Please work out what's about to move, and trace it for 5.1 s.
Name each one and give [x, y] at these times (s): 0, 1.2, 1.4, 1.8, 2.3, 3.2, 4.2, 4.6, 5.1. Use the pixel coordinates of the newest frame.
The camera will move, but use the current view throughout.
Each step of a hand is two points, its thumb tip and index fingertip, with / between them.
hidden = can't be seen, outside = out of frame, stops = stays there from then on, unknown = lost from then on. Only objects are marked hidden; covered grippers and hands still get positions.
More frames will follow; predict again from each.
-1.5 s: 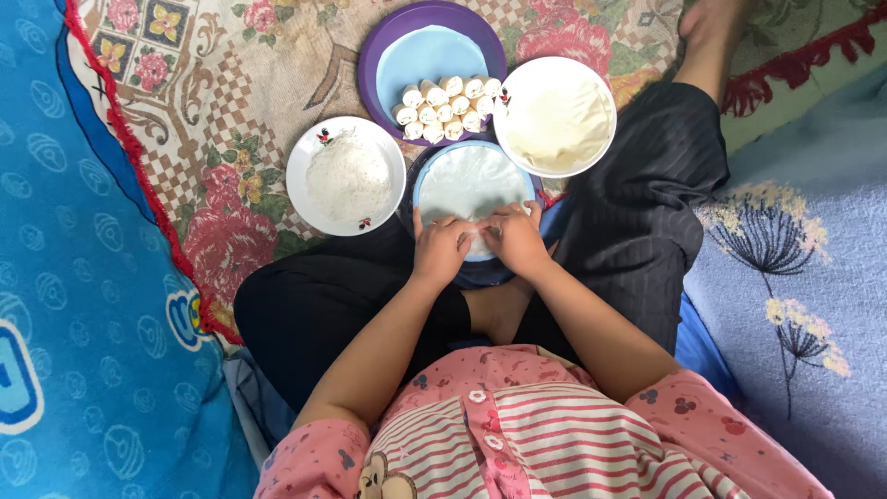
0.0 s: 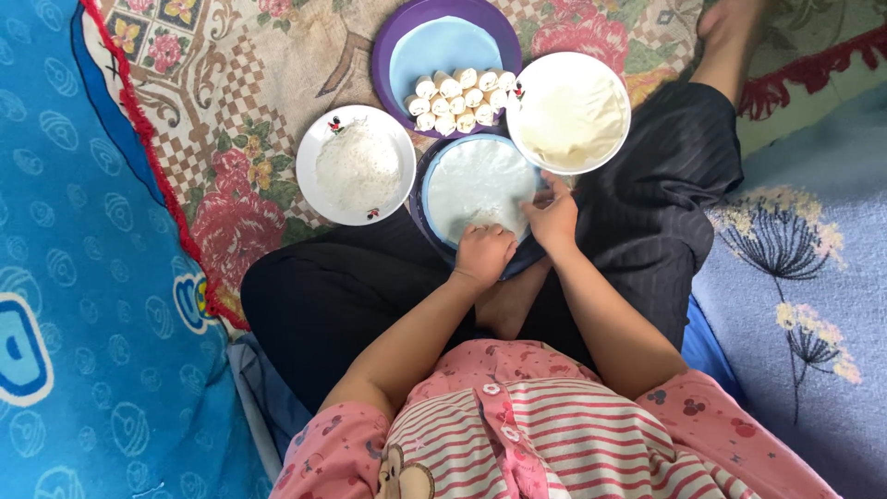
thin white spring roll wrapper: [480, 189] [462, 186] [462, 186] [460, 187] [465, 180] [466, 194] [464, 188] [464, 187] [472, 186]
left hand: [515, 243]/[506, 246] [478, 229]/[475, 233] [477, 232]/[474, 236] [477, 236]/[469, 240] [479, 231]/[468, 225] [482, 230]/[473, 215] [445, 215]/[428, 196] [443, 215]/[420, 190] [460, 215]/[449, 202]
right hand: [525, 205]/[544, 175] [467, 198]/[472, 195] [468, 201]/[470, 197] [470, 201]/[469, 197] [472, 203]/[466, 198] [480, 148]/[474, 139] [476, 234]/[470, 223] stops

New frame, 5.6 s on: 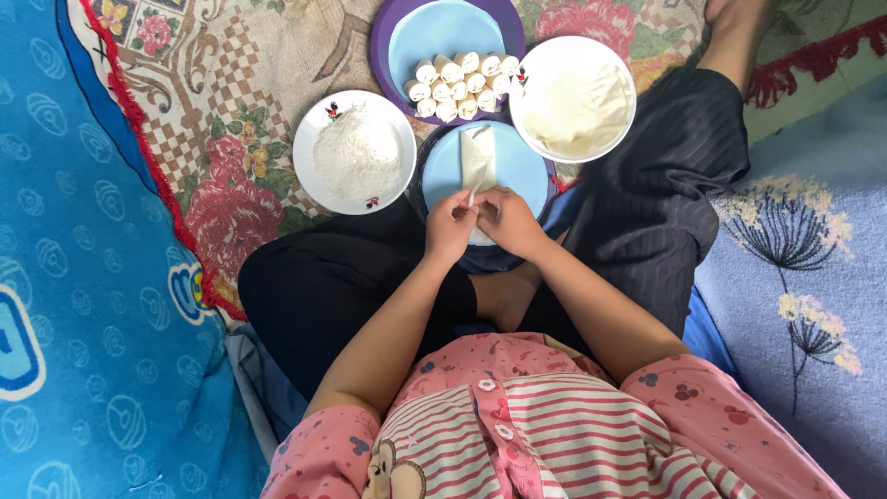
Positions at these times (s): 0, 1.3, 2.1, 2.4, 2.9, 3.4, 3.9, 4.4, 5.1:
left hand: [476, 207]/[468, 191] [486, 211]/[484, 203] [486, 216]/[488, 201] stops
right hand: [478, 219]/[473, 207] [492, 196]/[495, 186] [469, 170]/[475, 169] [469, 136]/[468, 134] [462, 155]/[465, 157] [468, 174]/[472, 174] [463, 129]/[469, 129] [469, 135]/[475, 137] [480, 142]/[472, 134]

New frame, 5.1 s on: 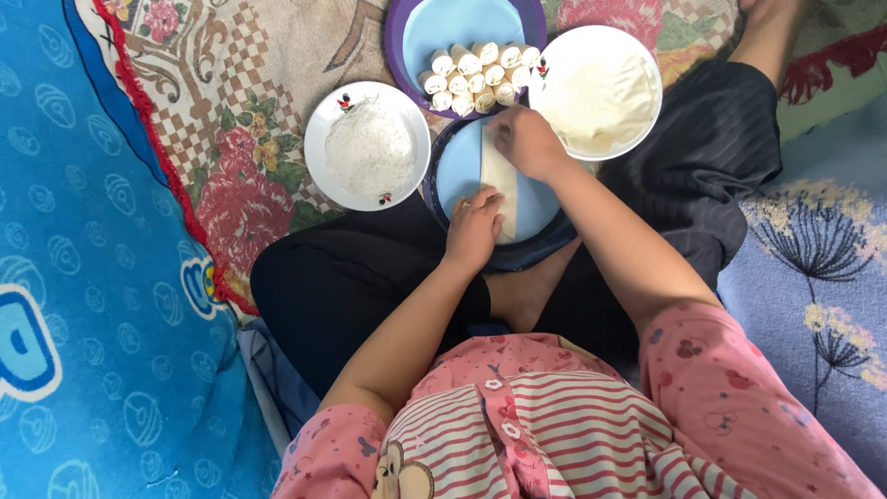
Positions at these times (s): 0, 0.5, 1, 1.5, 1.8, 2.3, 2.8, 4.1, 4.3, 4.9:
left hand: [504, 219]/[501, 198] [503, 218]/[501, 208] [494, 225]/[502, 209] [503, 246]/[507, 208] [499, 216]/[503, 201] [497, 197]/[492, 195] [493, 194]/[488, 174] [491, 195]/[494, 191] [493, 198]/[494, 196] [499, 218]/[497, 202]
right hand: [498, 138]/[490, 129] [515, 235]/[510, 219] [514, 231]/[510, 223] [518, 219]/[513, 215] [521, 203]/[515, 200] [515, 193]/[512, 191] [514, 190]/[512, 183] [508, 216]/[505, 198] [507, 217]/[506, 199] [509, 217]/[511, 206]

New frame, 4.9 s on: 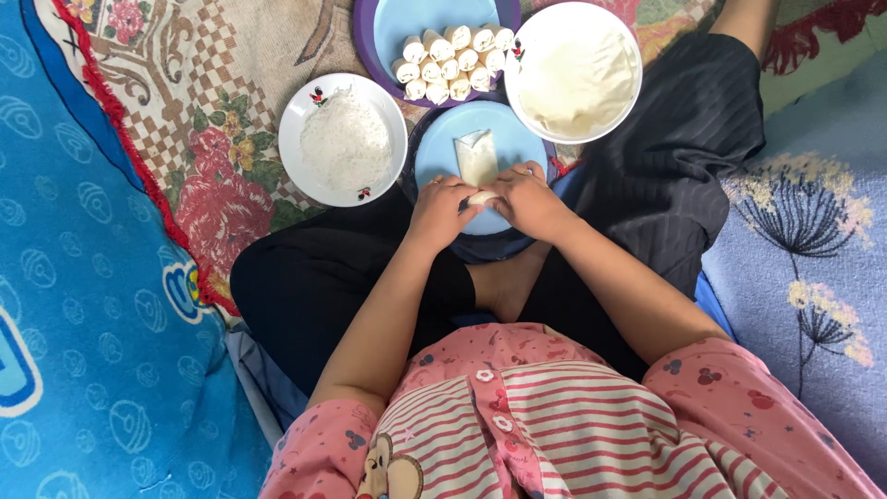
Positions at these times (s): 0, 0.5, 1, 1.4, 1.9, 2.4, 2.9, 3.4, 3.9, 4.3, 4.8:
thin white spring roll wrapper: [477, 168] [477, 164] [477, 168] [480, 168] [482, 183] stops
left hand: [477, 208]/[476, 192] [476, 193]/[475, 184] [474, 186]/[462, 175] [477, 202]/[472, 180] [479, 203]/[473, 191] [478, 191]/[469, 182] [477, 198]/[475, 183] [480, 193]/[473, 166] [480, 180]/[476, 173] [477, 176]/[468, 188] [471, 173]/[463, 180]
right hand: [488, 206]/[490, 195] [486, 195]/[485, 186] [487, 205]/[481, 181] [491, 198]/[487, 179] [489, 214]/[486, 186] [489, 205]/[489, 181] [485, 196]/[482, 169] [486, 187]/[479, 164] [494, 173]/[483, 166] [484, 188]/[481, 171] [470, 193]/[473, 171]

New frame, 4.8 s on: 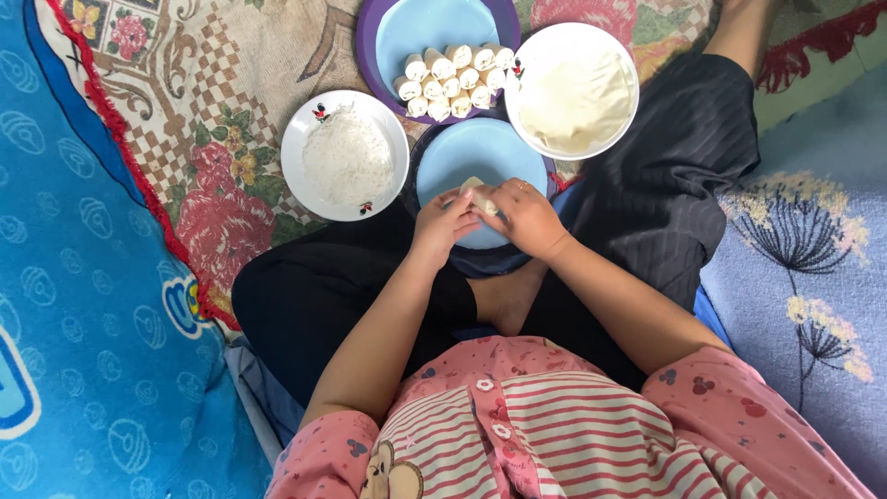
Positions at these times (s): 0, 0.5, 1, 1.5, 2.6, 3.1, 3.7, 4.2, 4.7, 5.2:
thin white spring roll wrapper: [481, 198] [474, 201] [456, 187] [402, 108] [393, 81] [385, 75] [397, 63] stops
thin white spring roll wrapper: [575, 96] [575, 96] [575, 96] [575, 96] [575, 96] [575, 96] [576, 91] [573, 93] [574, 101] [544, 117]
left hand: [474, 190]/[465, 195] [463, 180]/[462, 184] [445, 163]/[440, 158] [390, 104]/[383, 86] [385, 89]/[381, 57] [432, 79]/[428, 49] [544, 132]/[542, 130] [551, 108]/[552, 113] [552, 88]/[558, 84] [516, 107]/[525, 98]
right hand: [475, 210]/[478, 188] [470, 212]/[468, 197] [457, 191]/[446, 185] [397, 110]/[394, 96] [385, 93]/[383, 73] [481, 109]/[474, 91] [563, 134]/[565, 132] [569, 124]/[572, 128] [594, 118]/[597, 108] [573, 132]/[572, 123]

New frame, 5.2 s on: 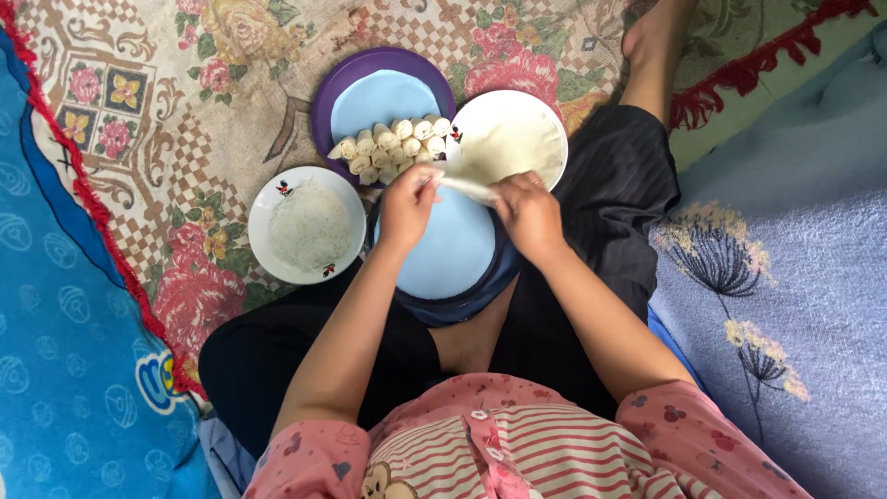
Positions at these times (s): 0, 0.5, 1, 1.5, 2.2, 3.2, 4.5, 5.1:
thin white spring roll wrapper: [468, 187] [444, 205] [434, 230] [431, 232] [425, 240] stops
left hand: [436, 184]/[443, 176] [413, 209]/[415, 193] [376, 255]/[385, 247] [435, 279]/[418, 239] [425, 273]/[408, 233] [432, 284]/[417, 241] [322, 251]/[321, 224] [322, 248]/[315, 244]
right hand: [491, 200]/[488, 192] [470, 205]/[464, 195] [429, 299]/[427, 283] [447, 267]/[440, 232] [440, 265]/[431, 242] [434, 271]/[429, 235] [342, 250]/[342, 243] [333, 246]/[333, 239]

